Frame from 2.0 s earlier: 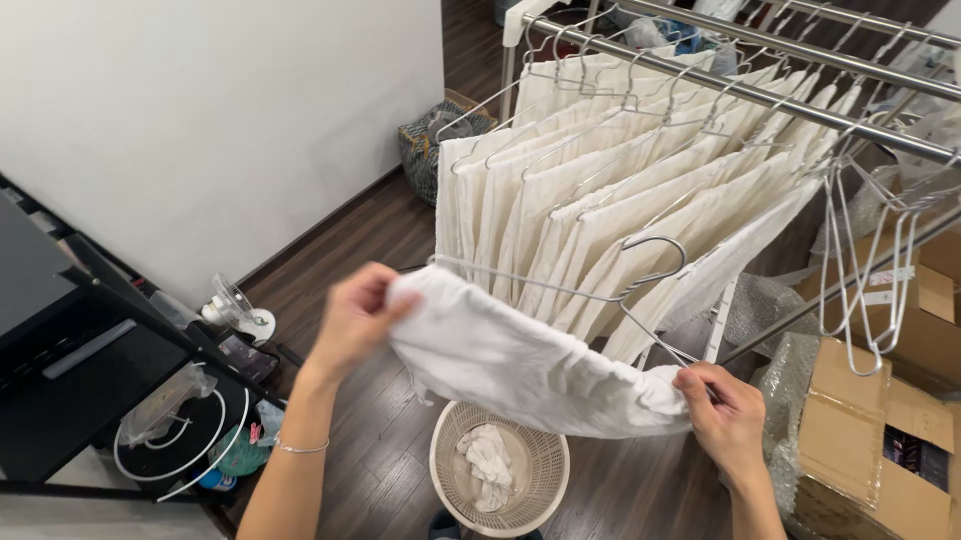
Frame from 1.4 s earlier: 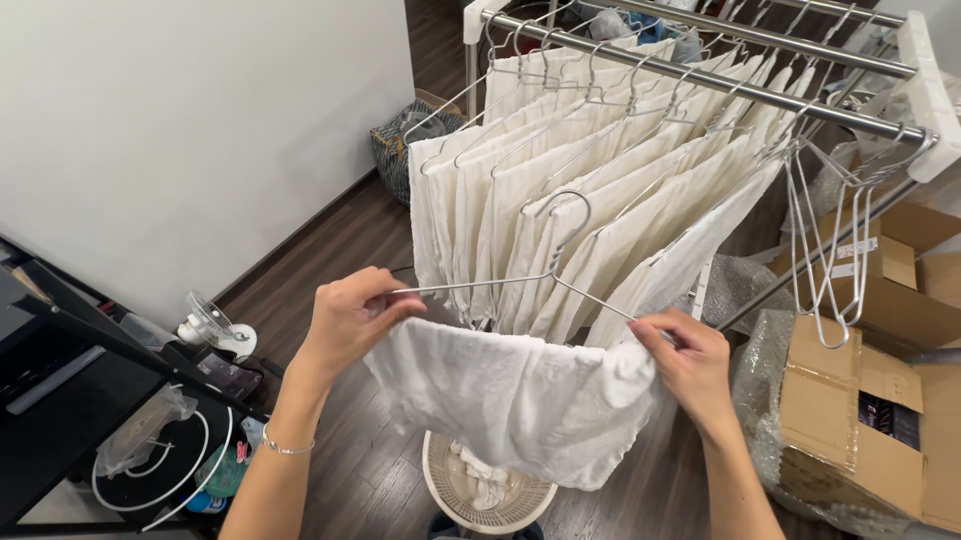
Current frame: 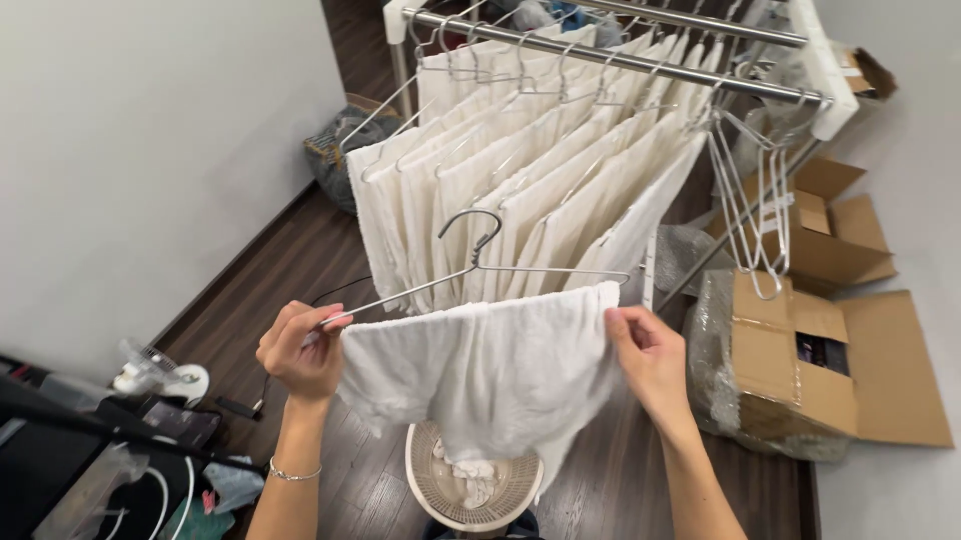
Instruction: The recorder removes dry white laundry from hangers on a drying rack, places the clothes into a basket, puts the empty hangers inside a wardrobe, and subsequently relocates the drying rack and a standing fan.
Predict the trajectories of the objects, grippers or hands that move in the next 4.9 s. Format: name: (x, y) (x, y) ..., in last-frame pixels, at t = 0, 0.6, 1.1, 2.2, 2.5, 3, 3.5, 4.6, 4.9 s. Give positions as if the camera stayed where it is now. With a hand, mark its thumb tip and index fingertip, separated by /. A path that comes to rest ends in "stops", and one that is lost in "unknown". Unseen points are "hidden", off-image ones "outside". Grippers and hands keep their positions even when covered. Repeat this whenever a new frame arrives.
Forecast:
white towel: (480, 375) (490, 351) (525, 327) (662, 359) (672, 351) (648, 388) (639, 444) (630, 242) (640, 197)
metal wire hanger: (478, 273) (499, 254) (548, 208) (829, 260) (875, 249) (712, 243) (768, 318) (731, 67) (726, 61)
left hand: (345, 301)/(334, 309) (386, 270)/(389, 270) (443, 226)/(440, 229) (580, 368)/(577, 357) (540, 333)/(525, 326) (561, 297)/(550, 270) (559, 273)/(568, 287) (619, 194)/(626, 195) (623, 181)/(626, 184)
right hand: (612, 318)/(607, 322) (633, 326)/(607, 326) (648, 311)/(702, 266) outside/(921, 296) outside/(942, 285) (738, 287)/(731, 305) (788, 346)/(756, 356) (701, 123)/(687, 124) (684, 139)/(676, 134)

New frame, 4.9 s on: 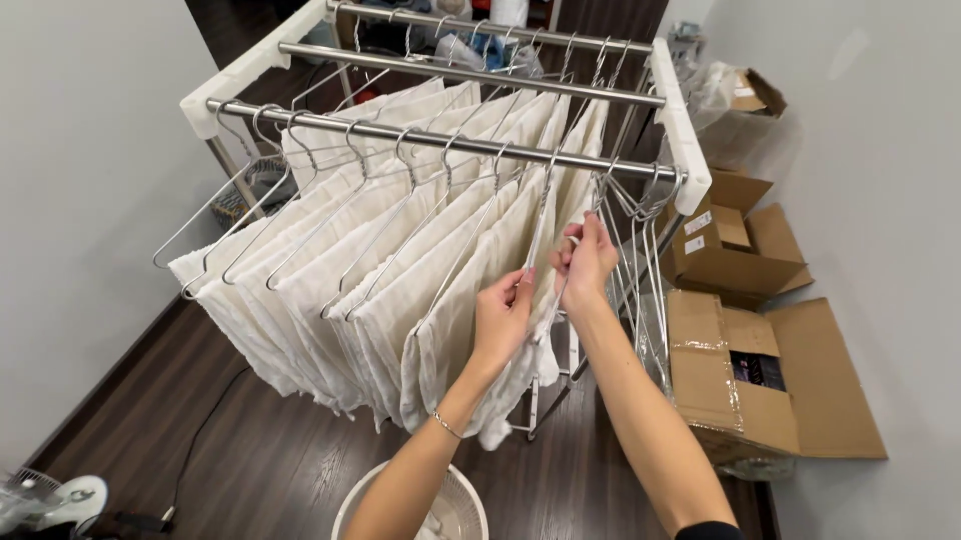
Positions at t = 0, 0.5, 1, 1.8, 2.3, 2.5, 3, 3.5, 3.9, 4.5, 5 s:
white towel: (553, 285) (607, 257) stops
metal wire hanger: (592, 213) (654, 149) stops
white towel: (429, 526) (429, 526) (429, 526) (429, 526) (429, 526) (422, 396) (446, 482) outside (487, 433) (512, 441) (515, 433)
left hand: (529, 279)/(535, 276) (541, 280)/(527, 256) (554, 291)/(542, 266) (397, 471)/(391, 458) (396, 440)/(389, 433) (382, 438)/(376, 432) (399, 494)/(371, 462) (428, 528)/(417, 482) (422, 447)/(420, 434) (479, 494)/(468, 434) (468, 421)/(476, 401)
right hand: (591, 219)/(583, 211) (573, 238)/(601, 219) (633, 255)/(651, 230) (453, 495)/(455, 480) (404, 429)/(423, 394) (400, 412)/(415, 393) (421, 460)/(416, 461) (433, 522)/(439, 515) (522, 452)/(550, 395) (529, 434)/(529, 401) (561, 428)/(561, 404)

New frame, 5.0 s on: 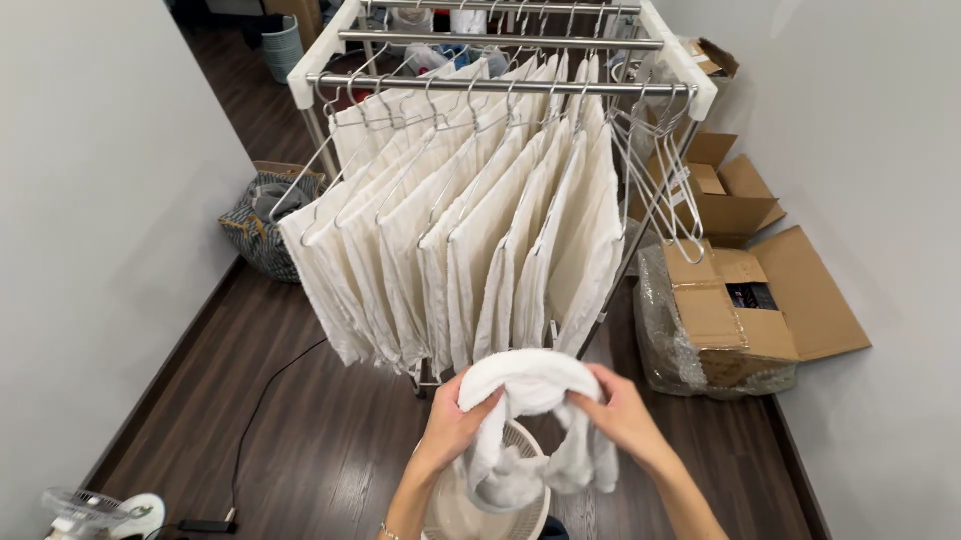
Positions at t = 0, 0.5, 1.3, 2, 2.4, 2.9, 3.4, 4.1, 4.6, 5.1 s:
white towel: (533, 413) (513, 399) (544, 399) (508, 408) (489, 429) (493, 416) (454, 396) (404, 358) (408, 414) (457, 396)
metal wire hanger: hidden hidden (660, 193) (563, 409) (520, 358) (462, 290) (507, 375) (482, 373) (435, 370) (431, 331)
left hand: (500, 391)/(503, 376) (534, 386)/(531, 371) (548, 370)/(545, 357) (519, 396)/(518, 372) (468, 421)/(453, 394) (454, 467)/(449, 436) (455, 380)/(448, 354) (398, 357)/(387, 327) (418, 376)/(402, 351) (457, 391)/(445, 357)
right hand: (574, 391)/(572, 373) (650, 258)/(669, 239) (684, 232)/(682, 239) (547, 443)/(559, 406) (536, 387)/(532, 374) (538, 354)/(533, 345) (532, 384)/(530, 386) (516, 389)/(499, 391) (519, 370)/(499, 381) (463, 392)/(459, 368)

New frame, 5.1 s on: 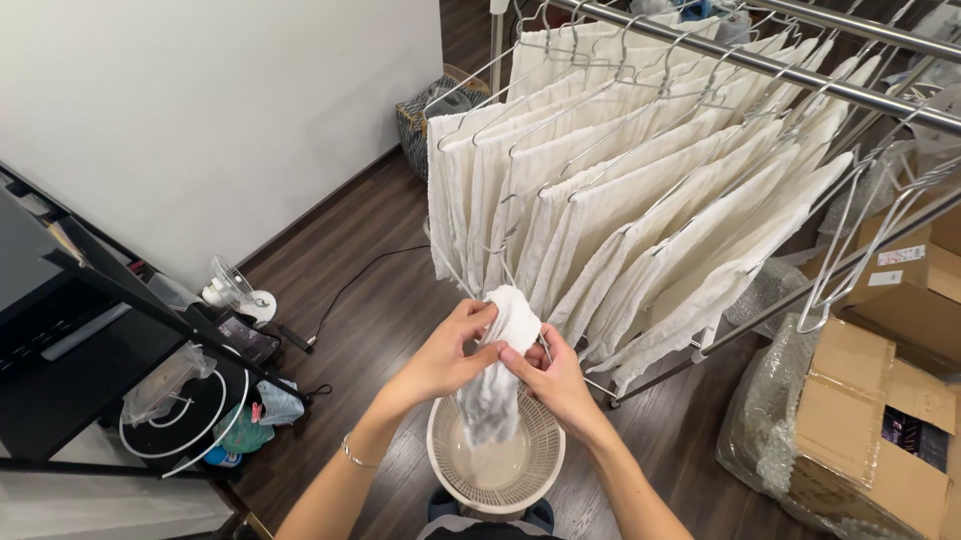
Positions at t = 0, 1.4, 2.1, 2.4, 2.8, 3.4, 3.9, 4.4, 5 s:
white towel: (499, 353) (473, 359) (458, 352) (465, 358) (478, 364) (499, 365) (487, 372) (482, 361) (509, 341)
metal wire hanger: (503, 285) (501, 279) (546, 272) (555, 278) (563, 270) (494, 272) (497, 280) (505, 286) (548, 233)
left hand: (500, 348)/(504, 313) (430, 260)/(407, 263) (438, 285)/(426, 279) (441, 304)/(435, 298) (445, 302)/(440, 289) (375, 276)/(373, 260) (351, 248)/(352, 245) (352, 239)/(354, 240) (372, 276)/(371, 258)
right hand: (505, 352)/(513, 330) (588, 338)/(564, 341) (608, 292)/(630, 270) (468, 382)/(528, 337) (528, 335)/(529, 319) (671, 334)/(656, 329) (661, 343)/(650, 322) (588, 324)/(584, 315) (646, 252)/(644, 243)

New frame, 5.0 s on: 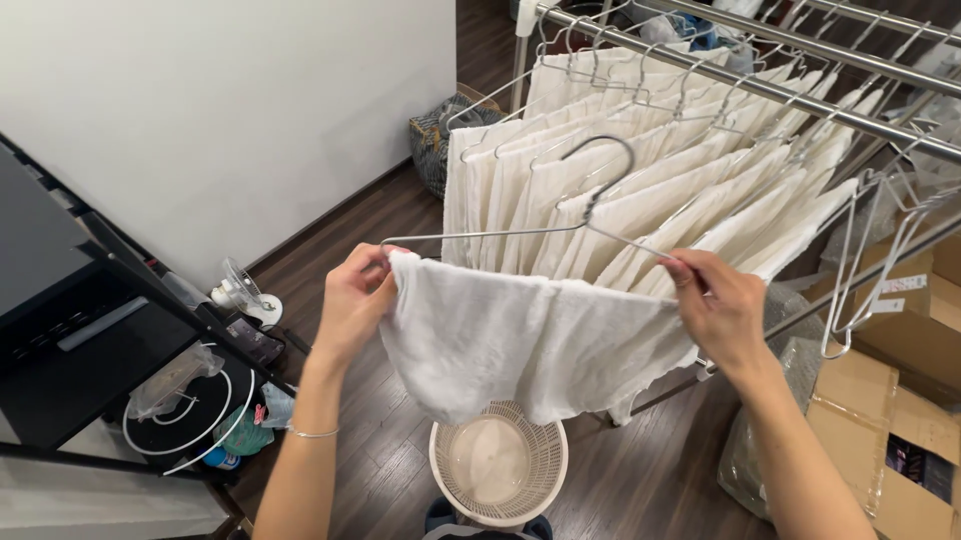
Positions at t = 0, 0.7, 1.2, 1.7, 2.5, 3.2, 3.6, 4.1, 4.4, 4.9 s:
white towel: (533, 342) (551, 332) (457, 286) (437, 299) (442, 303) (448, 321) (442, 327) (439, 278) (420, 305) (415, 337)
metal wire hanger: (574, 240) (611, 205) (474, 182) (477, 171) (457, 177) (448, 170) (472, 163) (405, 155) (384, 138) (433, 196)
left hand: (402, 274)/(403, 256) (413, 251)/(390, 251) (515, 319)/(501, 304) (459, 292)/(440, 253) (495, 336)/(480, 326) (452, 232)/(459, 234) (430, 222)/(438, 248) (372, 226)/(395, 235) (335, 230)/(367, 238) (310, 300)/(340, 313)
right hand: (668, 262)/(666, 254) (706, 256)/(698, 253) (513, 233)/(501, 245) (483, 224)/(480, 222) (477, 234)/(470, 241) (448, 198)/(432, 211) (435, 227)/(427, 226) (430, 333)/(430, 318) (489, 358)/(482, 351) (567, 284)/(585, 239)

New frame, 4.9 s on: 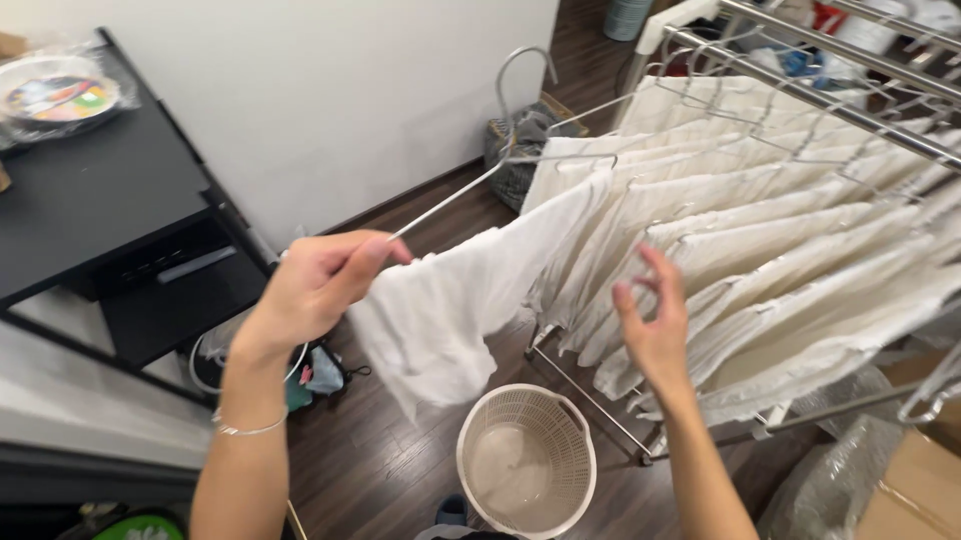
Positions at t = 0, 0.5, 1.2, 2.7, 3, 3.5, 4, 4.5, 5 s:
white towel: (466, 300) (541, 363) (693, 424) (852, 264) (843, 273) (790, 321) (813, 322) (803, 334) (803, 334)
metal wire hanger: (503, 177) (570, 261) (790, 372) (958, 229) (931, 237) (958, 254) (958, 254) (958, 254) hidden
bunch of white wire hangers: outside outside outside outside outside outside outside outside (843, 472)
left hand: (382, 246)/(403, 265) (415, 261)/(423, 286) (590, 366)/(603, 392) (868, 279)/(871, 283) (847, 291)/(853, 294) (729, 339)/(733, 333) (734, 379)/(725, 369) (769, 444)/(768, 423) (759, 507)/(770, 516)
right hand: (616, 285)/(641, 245) (712, 318)/(721, 301) (889, 333)/(924, 347) outside outside (940, 511)/(921, 486) (895, 517)/(885, 497) (866, 529)/(834, 513) outside/(702, 528)

